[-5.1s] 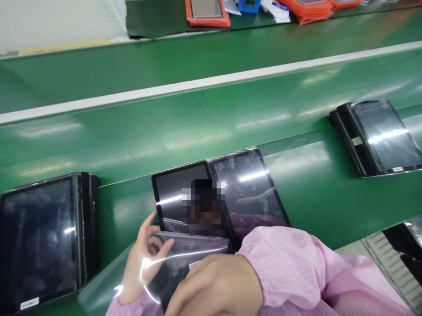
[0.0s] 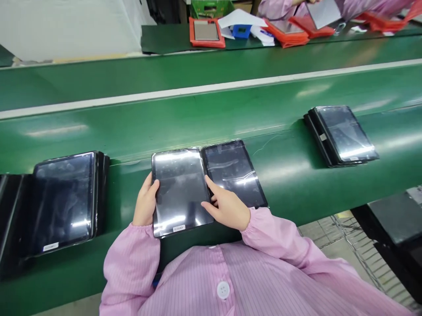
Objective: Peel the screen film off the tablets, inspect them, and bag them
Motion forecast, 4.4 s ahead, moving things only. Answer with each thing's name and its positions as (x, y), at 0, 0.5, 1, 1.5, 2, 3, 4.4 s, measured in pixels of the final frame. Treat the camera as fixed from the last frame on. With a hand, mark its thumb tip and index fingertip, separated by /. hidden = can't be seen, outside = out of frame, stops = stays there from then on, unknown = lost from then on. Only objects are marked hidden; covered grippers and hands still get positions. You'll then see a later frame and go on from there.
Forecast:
left hand: (161, 179)/(159, 169) (188, 194)/(178, 177) (198, 176)/(197, 165) (198, 171)/(198, 159) (219, 189)/(204, 157) (215, 189)/(206, 170) (213, 201)/(211, 184)
right hand: (205, 202)/(204, 176) (241, 145)/(238, 142) (252, 143)/(254, 145) (250, 140)/(254, 143) (239, 143)/(235, 138) (247, 164)/(244, 165) (244, 165)/(245, 164)

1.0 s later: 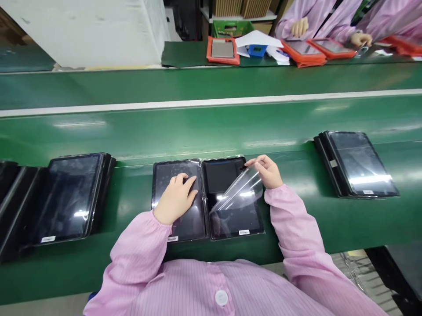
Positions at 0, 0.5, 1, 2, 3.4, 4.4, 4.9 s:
black tablet in clear film: (232, 197) (232, 197) (232, 197) (232, 197) (232, 197) (243, 209) (270, 218)
left hand: (194, 188)/(195, 176) (195, 183)/(197, 171) (213, 204)/(203, 170) (210, 204)/(203, 183) (205, 216)/(206, 198) (210, 199)/(215, 193) (216, 155)/(232, 154)
right hand: (252, 162)/(255, 164) (251, 158)/(255, 161) (238, 161)/(234, 155) (244, 182)/(242, 184) (241, 183)/(243, 182) (256, 185)/(255, 183) (307, 256)/(310, 258)

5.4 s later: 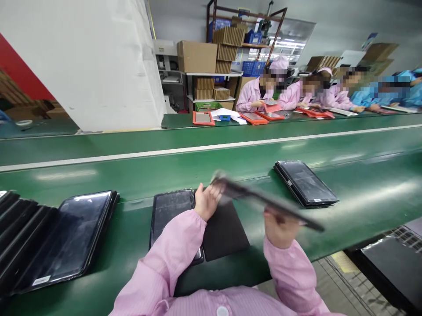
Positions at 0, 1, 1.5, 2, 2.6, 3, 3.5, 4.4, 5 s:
black tablet in clear film: (267, 202) (263, 181) hidden hidden (262, 187) (268, 184) (270, 179) (220, 196) (223, 205)
left hand: (206, 179)/(217, 178) (225, 193)/(226, 181) unknown
right hand: (262, 212)/(263, 206) (281, 192)/(274, 190) unknown

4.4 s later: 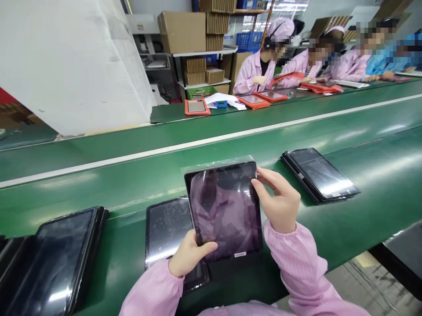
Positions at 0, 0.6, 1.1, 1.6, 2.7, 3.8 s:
black tablet in clear film: (224, 212) (228, 216) (224, 217) hidden (175, 244) (169, 238)
right hand: (254, 179)/(257, 166) (226, 190)/(223, 177) (193, 287)/(189, 298) (213, 249)/(191, 256) (189, 235)/(195, 218) (191, 228)/(188, 209)

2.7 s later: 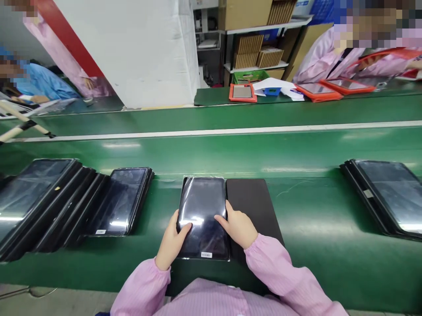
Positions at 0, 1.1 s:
left hand: (188, 219)/(185, 208) (193, 203)/(190, 192)
right hand: (218, 215)/(224, 203) (223, 209)/(222, 192)

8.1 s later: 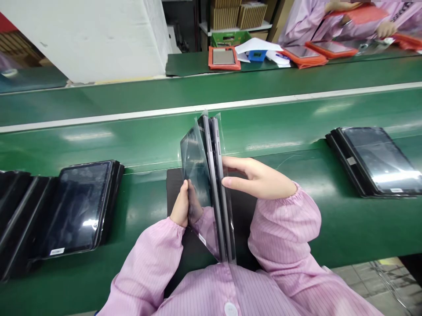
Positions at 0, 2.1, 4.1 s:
black tablet in clear film: (223, 189) (205, 256) (206, 263)
black tablet in clear film: (203, 187) (191, 259) (191, 265)
right hand: (218, 183)/(203, 173) (171, 232)/(170, 143) (201, 210)/(188, 153)

